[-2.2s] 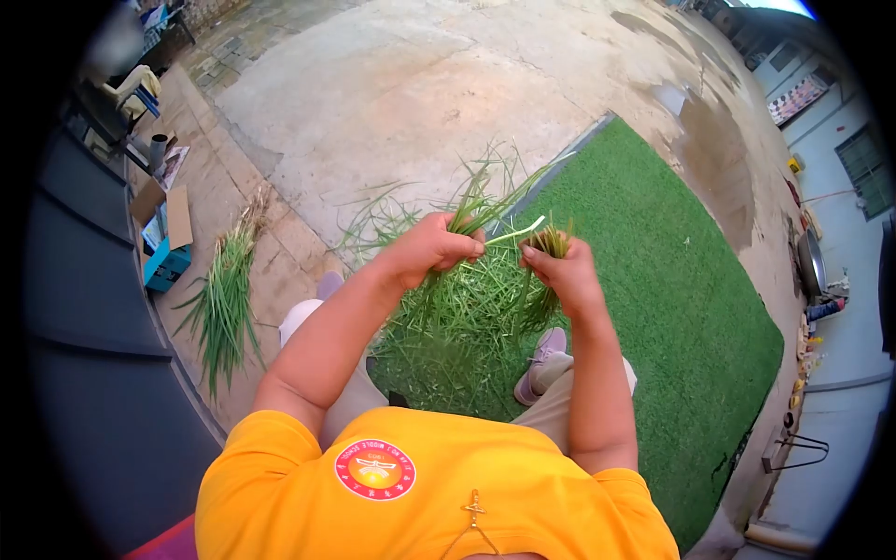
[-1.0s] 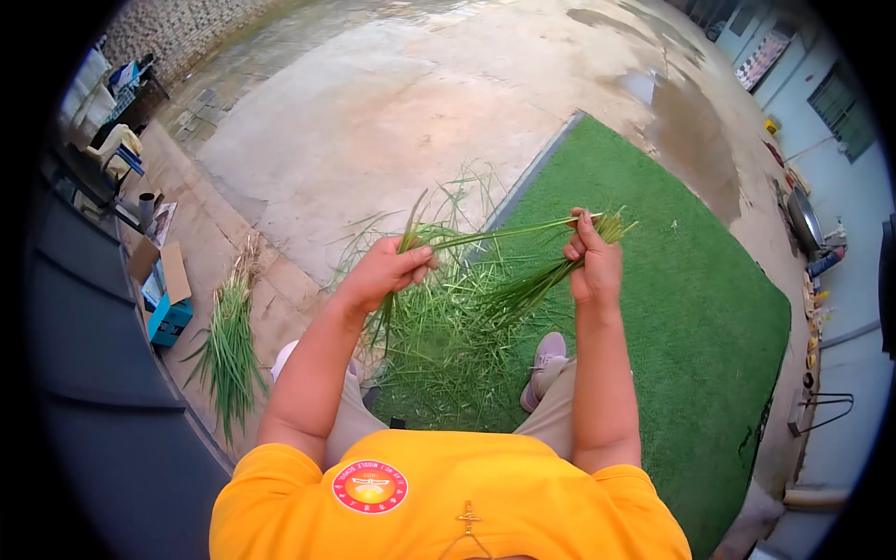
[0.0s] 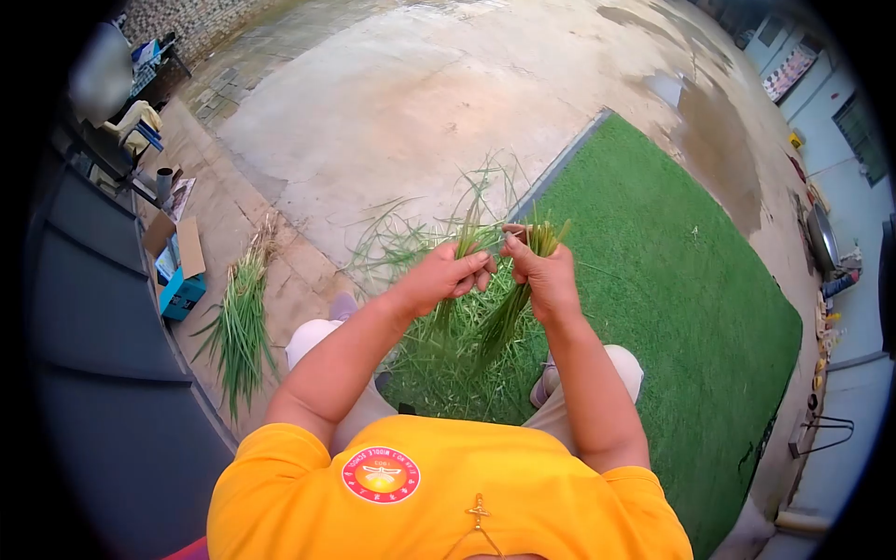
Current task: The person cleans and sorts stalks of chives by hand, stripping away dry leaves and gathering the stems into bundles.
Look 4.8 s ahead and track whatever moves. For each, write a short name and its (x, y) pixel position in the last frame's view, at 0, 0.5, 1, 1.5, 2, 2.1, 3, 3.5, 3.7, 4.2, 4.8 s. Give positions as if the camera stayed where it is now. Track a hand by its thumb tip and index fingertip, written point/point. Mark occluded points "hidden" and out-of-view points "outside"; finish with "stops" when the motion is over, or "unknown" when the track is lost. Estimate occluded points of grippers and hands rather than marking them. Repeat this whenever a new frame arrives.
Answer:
thick bundle of green chives: (518, 287) (603, 261) (523, 295) (550, 281) (584, 299) (590, 305) (550, 295) (549, 289) (534, 288) (582, 270) (526, 283)
small handful of chive stalks: (462, 256) (445, 246) (478, 274) (468, 258) (385, 235) (373, 231) (451, 251) (429, 245) (443, 253) (391, 241) (404, 233)
left hand: (485, 255)/(491, 270) (466, 242)/(475, 258) (497, 278)/(498, 281) (481, 262)/(481, 272) (377, 204)/(394, 205) (359, 193)/(376, 190) (478, 239)/(477, 259) (451, 229)/(451, 252) (470, 249)/(470, 271) (417, 226)/(429, 233) (430, 207)/(444, 214)
right hand: (512, 236)/(512, 236) (650, 218)/(642, 215) (511, 243)/(512, 245) (580, 221)/(576, 223) (593, 243)/(588, 242) (601, 247)/(595, 246) (523, 281)/(522, 279) (556, 233)/(550, 236) (538, 226)/(533, 225) (599, 211)/(598, 213) (538, 231)/(538, 230)

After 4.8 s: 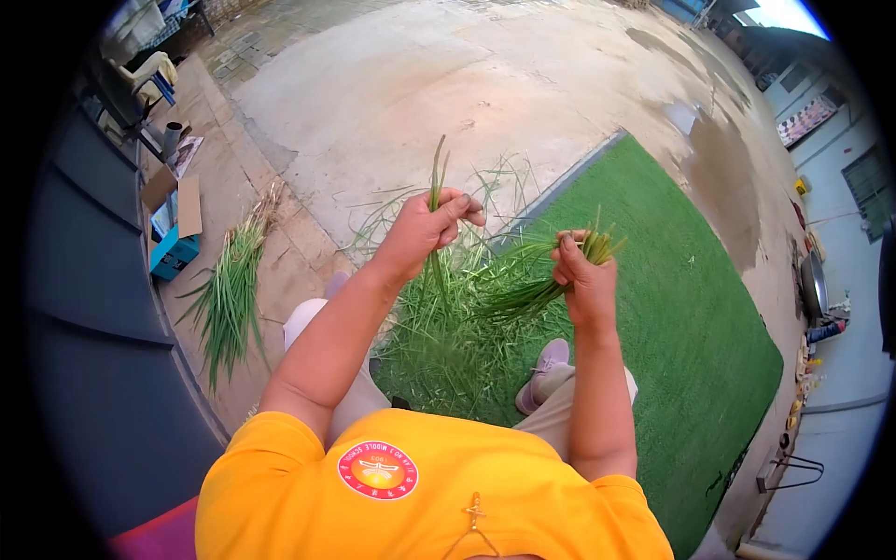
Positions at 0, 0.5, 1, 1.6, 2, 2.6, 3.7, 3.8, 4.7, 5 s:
thick bundle of green chives: (547, 287) (531, 292) (525, 292) (579, 291) (521, 262) (558, 288) (583, 257) (618, 251) (542, 286) (544, 293)
small handful of chive stalks: (435, 220) (465, 242) (459, 242) (422, 223) (457, 242) (436, 235) (443, 236) (421, 228) (498, 260) (503, 255)
left hand: (467, 198)/(477, 207) (502, 252)/(511, 258) (499, 252)/(497, 244) (457, 218)/(454, 214) (486, 252)/(481, 249) (468, 235)/(469, 234) (474, 235)/(473, 243) (453, 217)/(456, 226) (507, 268)/(500, 263) (503, 252)/(505, 257)
right hand: (567, 238)/(565, 237) (547, 252)/(542, 250) (531, 247)/(532, 242) (579, 237)/(580, 239) (503, 257)/(506, 238) (579, 227)/(577, 231) (670, 236)/(657, 227) (706, 266)/(700, 252) (532, 244)/(535, 250) (550, 245)/(549, 250)

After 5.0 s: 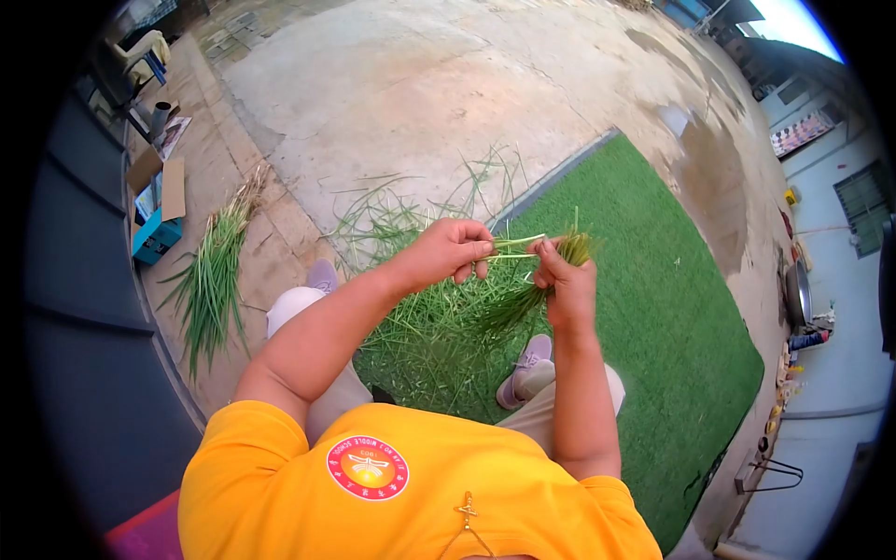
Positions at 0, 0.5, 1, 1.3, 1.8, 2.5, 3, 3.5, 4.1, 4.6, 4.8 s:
thick bundle of green chives: (532, 291) (589, 288) (515, 297) (541, 292) (597, 283) (569, 291) (568, 291) (580, 291) (580, 290) (586, 284) (587, 281)
small handful of chive stalks: (491, 251) (470, 232) (494, 256) (482, 266) (408, 189) hidden hidden hidden hidden hidden hidden
left hand: (491, 247)/(494, 253) (469, 232)/(472, 235) (493, 256)/(492, 257) (484, 262)/(482, 264) (402, 191)/(409, 190) (465, 207)/(473, 191) (458, 226)/(463, 222) (457, 233)/(461, 235) (436, 223)/(442, 227) (406, 182)/(412, 168) (416, 191)/(423, 181)
right hand: (541, 242)/(539, 248) (617, 236)/(618, 234) (525, 242)/(517, 240) (583, 236)/(574, 235) (674, 258)/(663, 252) (633, 245)/(623, 239) (642, 246)/(631, 239) (649, 248)/(638, 241) (641, 243)/(630, 238) (664, 253)/(655, 247) (664, 255)/(656, 248)

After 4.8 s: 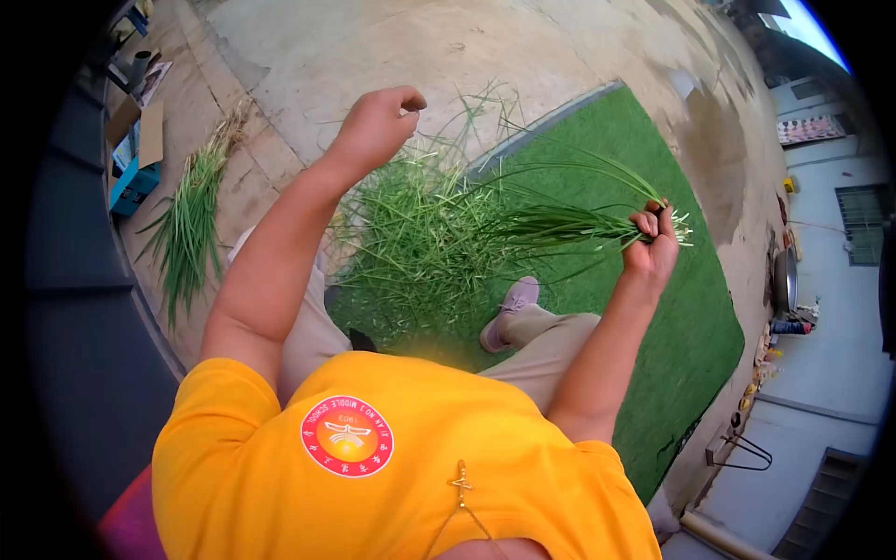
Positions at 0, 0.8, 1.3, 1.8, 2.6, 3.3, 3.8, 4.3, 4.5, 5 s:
thick bundle of green chives: (588, 225) (594, 220) (581, 222) (562, 221) (581, 219) (566, 231) (566, 232) (581, 241) (592, 232) (607, 215)
left hand: (410, 114)/(418, 103) (435, 136)/(440, 127) (511, 232)/(514, 230) (520, 243)/(514, 248) (424, 302)/(423, 301) (482, 195)/(484, 188) (481, 197)/(477, 198) (433, 153)/(434, 147) (429, 152)/(431, 147) (462, 198)/(466, 193)
right hand: (672, 210)/(664, 202) (680, 218)/(673, 214) (662, 204)/(653, 199) (627, 189)/(615, 184) (697, 210)/(692, 213) (685, 204)/(681, 215) (684, 207)/(681, 217) (697, 217)/(697, 230) (706, 222)/(705, 233) (710, 230)/(709, 239)

